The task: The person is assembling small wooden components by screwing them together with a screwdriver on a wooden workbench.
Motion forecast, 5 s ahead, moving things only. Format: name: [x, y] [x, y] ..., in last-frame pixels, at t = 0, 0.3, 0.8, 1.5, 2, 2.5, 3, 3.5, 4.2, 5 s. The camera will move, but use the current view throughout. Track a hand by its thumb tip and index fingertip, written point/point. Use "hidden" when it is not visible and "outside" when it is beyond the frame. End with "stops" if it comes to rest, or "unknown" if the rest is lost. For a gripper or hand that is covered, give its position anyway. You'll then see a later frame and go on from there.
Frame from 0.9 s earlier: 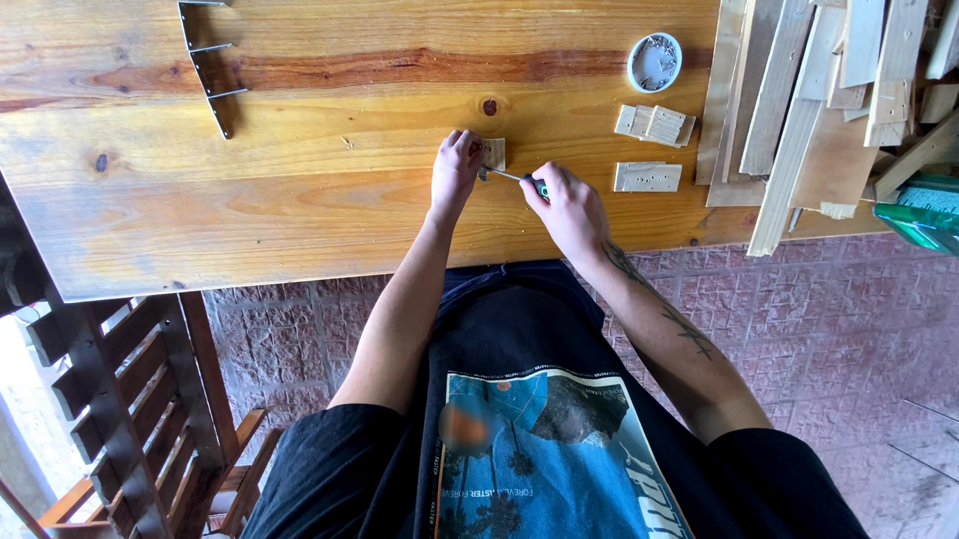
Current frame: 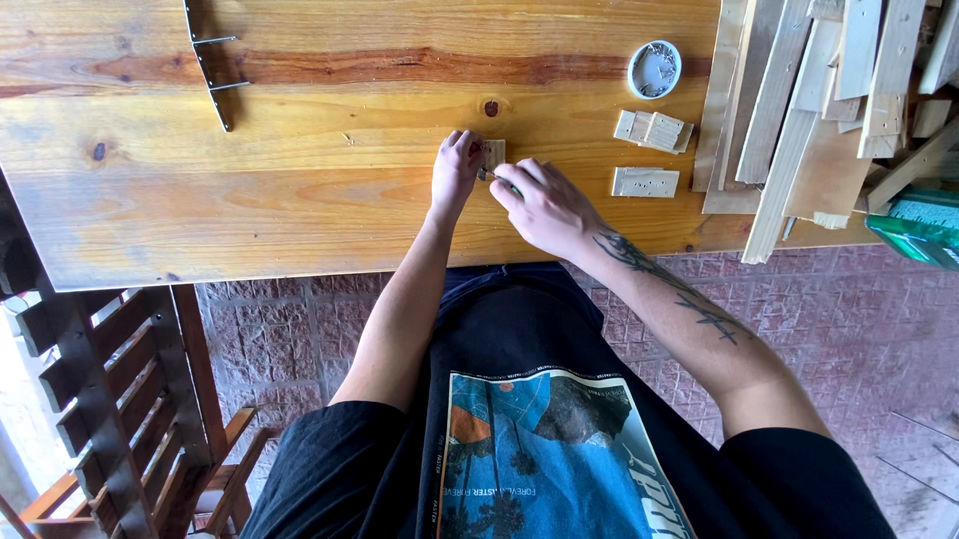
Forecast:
screwdriver with green and black handle: [502, 180] [500, 174] [511, 164] [549, 154] [614, 129] [685, 103] [622, 90] [558, 77] [584, 114] [584, 114]
metal angle bracket: [482, 172] [483, 172] [488, 169] [490, 170] [492, 170] [482, 169] [482, 169] [496, 167] [412, 144] hidden
left hand: [482, 154]/[481, 143] [484, 152]/[481, 144] [487, 154]/[481, 145] [476, 148]/[469, 155] [484, 150]/[471, 157] [607, 84]/[589, 90] [566, 82]/[560, 80] [498, 173]/[498, 155] [406, 153]/[399, 155] [192, 28]/[153, 2]
right hand: [502, 199]/[497, 188] [510, 196]/[502, 184] [510, 159]/[509, 159] [496, 154]/[494, 162] [522, 132]/[518, 134] [673, 85]/[680, 85] [552, 164]/[557, 179] [562, 89]/[564, 61] [436, 158]/[437, 159] outside

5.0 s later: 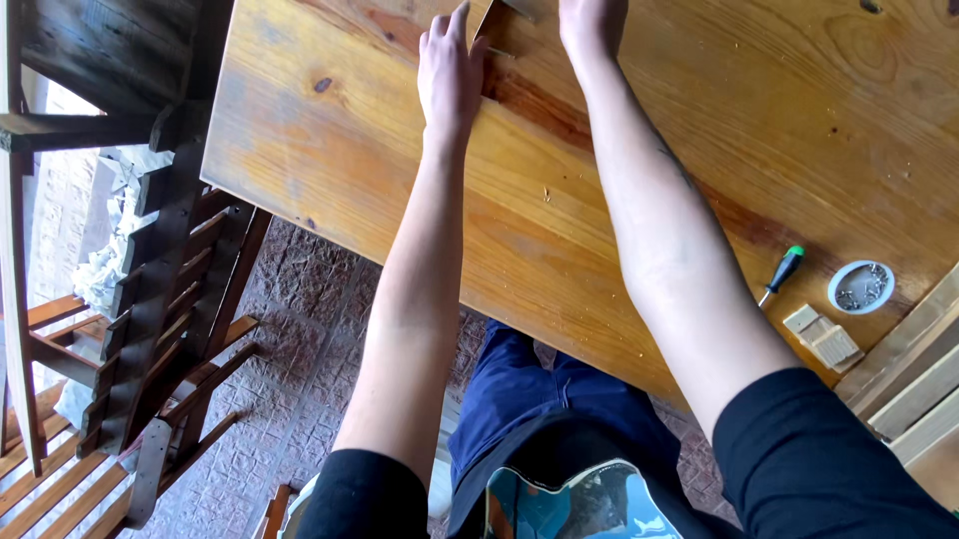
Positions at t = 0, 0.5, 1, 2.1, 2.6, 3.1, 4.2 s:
small wooden block with holes: hidden hidden [655, 278] [785, 376] stops
left hand: [481, 41]/[466, 4] [455, 130]/[451, 110] [618, 298]/[638, 288] [762, 384]/[771, 369] [540, 341]/[543, 336] [422, 352]/[426, 347] [457, 354]/[460, 339]
right hand: outside/[573, 11] [569, 53]/[581, 38] [651, 303]/[679, 265] [788, 391]/[816, 406] [793, 398]/[830, 415] [642, 455]/[630, 458] [641, 474]/[642, 453]

